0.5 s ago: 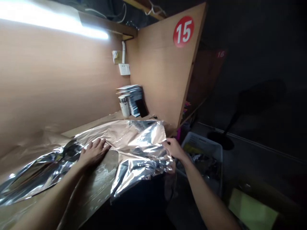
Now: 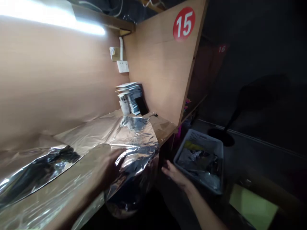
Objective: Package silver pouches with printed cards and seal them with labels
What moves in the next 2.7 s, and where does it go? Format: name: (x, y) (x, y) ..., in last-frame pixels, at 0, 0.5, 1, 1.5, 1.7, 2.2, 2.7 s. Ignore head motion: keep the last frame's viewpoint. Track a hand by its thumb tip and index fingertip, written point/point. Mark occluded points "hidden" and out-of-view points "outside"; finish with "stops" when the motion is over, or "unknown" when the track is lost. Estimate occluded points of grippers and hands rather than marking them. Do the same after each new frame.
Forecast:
silver foil pouch: (132, 160) (132, 167) (136, 169) (137, 169) (135, 171) (133, 160) (138, 150)
left hand: (122, 157)/(125, 151) outside/(146, 220) (133, 221)/(145, 210) (132, 202)/(127, 193) (134, 197)/(128, 186) (127, 142)/(121, 148) (136, 120)/(134, 119)
right hand: (163, 168)/(162, 162) (153, 180)/(154, 183) (159, 172)/(160, 182) (164, 168)/(166, 173) (158, 185)/(163, 163) (146, 196)/(145, 198) (143, 176)/(145, 175)

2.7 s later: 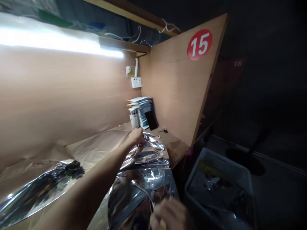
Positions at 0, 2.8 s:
silver foil pouch: (144, 176) (120, 157)
left hand: (145, 135)/(142, 134) (96, 168)/(93, 152)

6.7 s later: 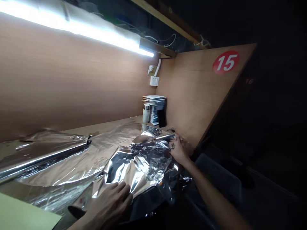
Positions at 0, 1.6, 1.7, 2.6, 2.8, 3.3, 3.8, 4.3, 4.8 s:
silver foil pouch: (141, 167) (146, 167) (149, 162) (130, 161) (131, 163) (130, 169) (129, 171) (130, 167) (127, 168)
left hand: (127, 195)/(127, 198) (126, 150)/(126, 171) (128, 151)/(125, 163) (110, 168)/(109, 169) (122, 193)/(129, 167) (115, 192)/(119, 192) (118, 199)/(127, 178) (116, 161)/(111, 169) (118, 164)/(119, 163)
right hand: (170, 147)/(171, 135) (156, 173)/(153, 182) (164, 157)/(161, 163) (153, 189)/(142, 171) (152, 188)/(140, 177) (150, 182)/(150, 185) (148, 192)/(137, 184) (148, 158)/(149, 164) (150, 161)/(148, 154)

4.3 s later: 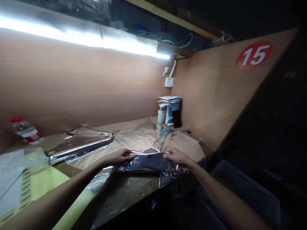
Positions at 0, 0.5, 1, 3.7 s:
printed card sleeve with colorful stripe: (9, 187) hidden hidden (29, 227)
silver foil pouch: (148, 162) (144, 163) (148, 174) outside
left hand: (136, 156)/(131, 162) (137, 158)/(137, 158) (146, 187)/(149, 168) outside
right hand: (163, 156)/(165, 162) (166, 159)/(163, 153) (153, 173)/(151, 160) (79, 207)/(77, 203)

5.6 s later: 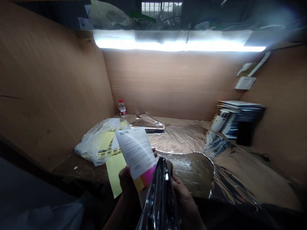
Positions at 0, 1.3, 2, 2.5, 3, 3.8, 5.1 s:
printed card sleeve with colorful stripe: (137, 158) hidden (155, 154) (170, 169) (169, 169) (171, 165) (165, 163)
silver foil pouch: (161, 197) (150, 172) (159, 170) hidden hidden hidden hidden
right hand: (169, 181)/(162, 177) (150, 198)/(140, 179) (155, 187)/(157, 168) (156, 197)/(162, 178) (173, 215)/(170, 194) (177, 179)/(179, 179) (147, 174)/(139, 176)

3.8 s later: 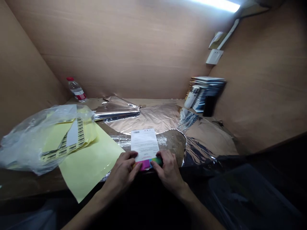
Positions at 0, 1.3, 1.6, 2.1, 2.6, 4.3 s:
printed card sleeve with colorful stripe: (145, 149) (139, 149) (139, 149) (139, 149) (139, 148) (208, 76)
left hand: (141, 162)/(137, 171) (109, 204)/(116, 199) (99, 192)/(104, 181) (98, 192)/(104, 180) (134, 180)/(138, 165) unknown
right hand: (153, 161)/(155, 160) (119, 166)/(109, 170) (117, 166)/(108, 171) (112, 163)/(112, 166) (148, 154)/(149, 156) (219, 77)/(217, 84)

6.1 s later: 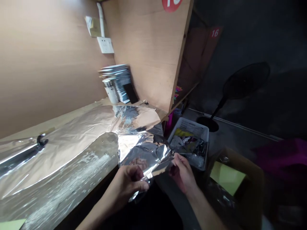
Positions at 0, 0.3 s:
left hand: (151, 186)/(141, 185) (154, 180)/(146, 176)
right hand: (174, 157)/(175, 165) (151, 171)/(149, 175)

